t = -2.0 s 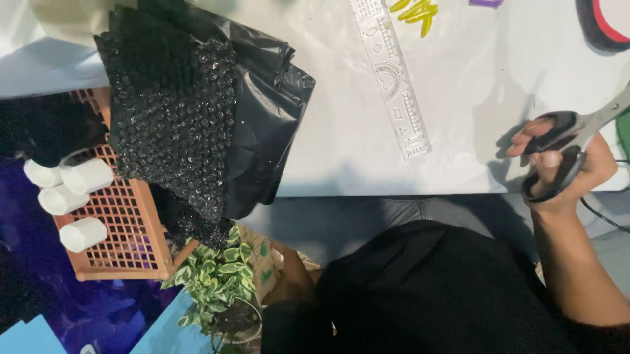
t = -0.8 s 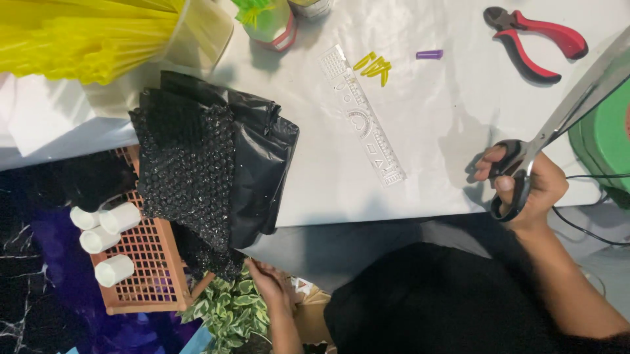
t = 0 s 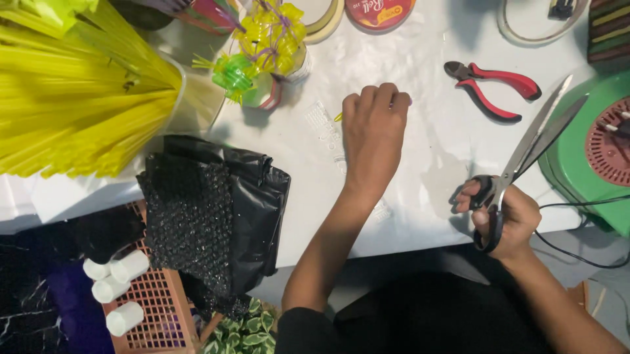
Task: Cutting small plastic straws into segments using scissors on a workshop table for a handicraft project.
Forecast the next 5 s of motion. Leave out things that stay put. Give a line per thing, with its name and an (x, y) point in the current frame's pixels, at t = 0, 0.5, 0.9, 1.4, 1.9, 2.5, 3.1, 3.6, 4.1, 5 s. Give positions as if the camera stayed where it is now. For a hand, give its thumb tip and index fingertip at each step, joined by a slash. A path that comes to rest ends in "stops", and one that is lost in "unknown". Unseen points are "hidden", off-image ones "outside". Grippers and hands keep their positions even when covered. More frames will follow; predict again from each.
black-handled scissors: (506, 179) (473, 119) (475, 89) (461, 84) (468, 86) (466, 88) (473, 139) (433, 193) stops
short purple straw piece: (408, 101) (400, 103) (404, 118) (401, 124) (400, 123) (400, 122) (389, 133) (414, 146) stops
left hand: (385, 112)/(400, 106) (391, 105)/(393, 92) (392, 115)/(388, 105) (391, 116)/(392, 111) (400, 131)/(399, 132) (395, 124)/(394, 122) (380, 135)/(381, 149) (395, 147)/(389, 159) stops
right hand: (477, 211)/(471, 191) (440, 165)/(453, 145) (421, 119)/(432, 103) (402, 120)/(419, 102) (402, 117)/(416, 103) (404, 123)/(418, 109) (479, 199)/(466, 182) (436, 236)/(426, 243) (434, 226)/(421, 237) (431, 225)/(427, 240)

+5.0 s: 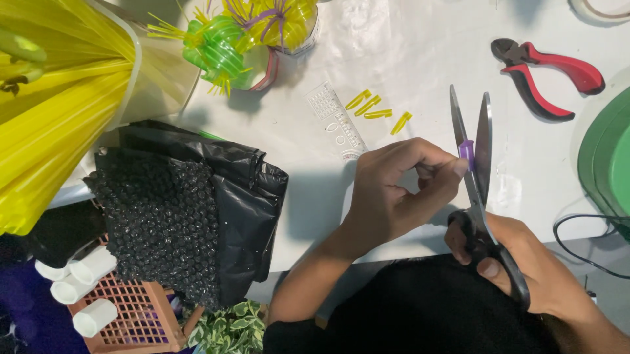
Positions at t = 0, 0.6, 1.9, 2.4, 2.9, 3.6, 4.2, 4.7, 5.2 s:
left hand: (460, 167)/(445, 183) (458, 168)/(446, 181) (451, 152)/(441, 166) stops
right hand: (485, 259)/(460, 260) (483, 254)/(465, 259) (471, 250)/(466, 258) (469, 246)/(464, 257) (497, 276)/(458, 261) (492, 279)/(456, 262) (485, 271)/(457, 262) (482, 262)/(460, 261) (482, 259)/(459, 260)

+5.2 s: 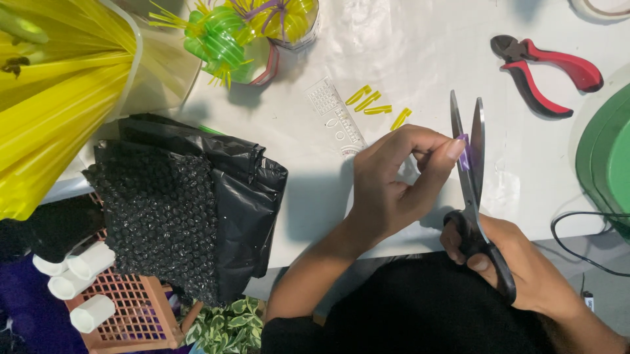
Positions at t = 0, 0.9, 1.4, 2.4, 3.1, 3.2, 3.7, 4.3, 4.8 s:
short purple straw piece: (464, 151) (461, 151) (466, 148) (460, 144) (473, 147) stops
left hand: (453, 146)/(443, 159) (451, 145)/(443, 155) (456, 149)/(452, 155) (451, 152)/(445, 162) (463, 157)/(456, 167) stops
right hand: (480, 254)/(457, 256) (464, 242)/(460, 256) (462, 242)/(463, 249) (485, 262)/(455, 255) (482, 257)/(456, 253) (481, 256)/(456, 253) (481, 256)/(457, 252) (483, 255)/(458, 247) (479, 247)/(459, 247)

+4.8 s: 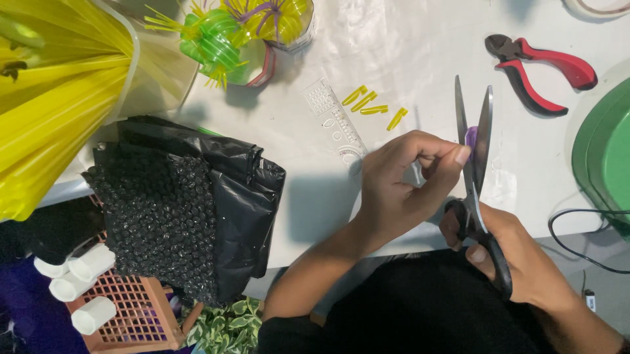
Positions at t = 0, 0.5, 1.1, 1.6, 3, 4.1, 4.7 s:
right hand: (476, 245)/(457, 246) (474, 239)/(459, 247) (471, 241)/(462, 249) (465, 236)/(463, 250) (477, 252)/(454, 246) (467, 234)/(462, 247) (464, 235)/(464, 246)

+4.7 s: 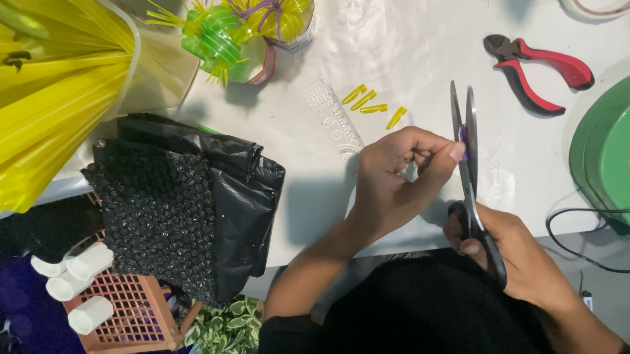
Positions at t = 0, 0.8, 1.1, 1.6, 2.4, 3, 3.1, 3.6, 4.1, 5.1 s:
left hand: (455, 149)/(447, 160) (456, 146)/(454, 151) (448, 154)/(446, 160) (440, 155)/(440, 161) (445, 154)/(441, 160) (447, 153)/(446, 162) (448, 153)/(447, 162) (454, 154)/(453, 163) stops
right hand: (463, 233)/(463, 245) (464, 232)/(463, 242) (453, 235)/(457, 230) (450, 235)/(454, 231) (450, 236)/(455, 231) (459, 237)/(460, 237) (456, 236)/(459, 241) (476, 252)/(455, 247) (469, 245)/(455, 242) (462, 238)/(456, 242)

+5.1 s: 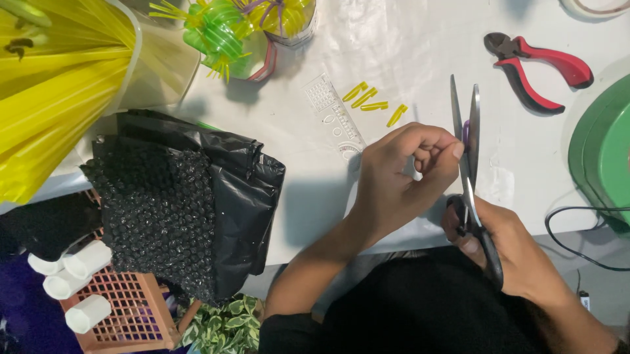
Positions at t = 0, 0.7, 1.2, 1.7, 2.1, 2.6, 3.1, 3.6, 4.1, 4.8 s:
black-handled scissors: (468, 192) (467, 191) (467, 191) (465, 190) (464, 190) (469, 198) (471, 191) (471, 189) (472, 194) outside
short purple straw piece: (466, 137) (462, 136) (461, 136) (461, 136) (461, 136) (466, 139) (472, 144) (474, 146) (474, 142) (481, 162)
left hand: (455, 148)/(451, 153) (451, 148)/(448, 155) (450, 149)/(447, 154) (450, 147)/(446, 154) (451, 147)/(446, 154) (454, 150)/(453, 158) (463, 158)/(463, 164) (465, 159)/(462, 163) (462, 157)/(461, 163) (465, 171)/(463, 177)
right hand: (462, 235)/(456, 240) (463, 234)/(461, 241) (461, 233)/(462, 242) (458, 233)/(460, 240) (458, 233)/(459, 238) (479, 239)/(459, 247) (485, 239)/(458, 252) (478, 236)/(451, 247) (483, 247)/(455, 244) (518, 148)/(564, 140)

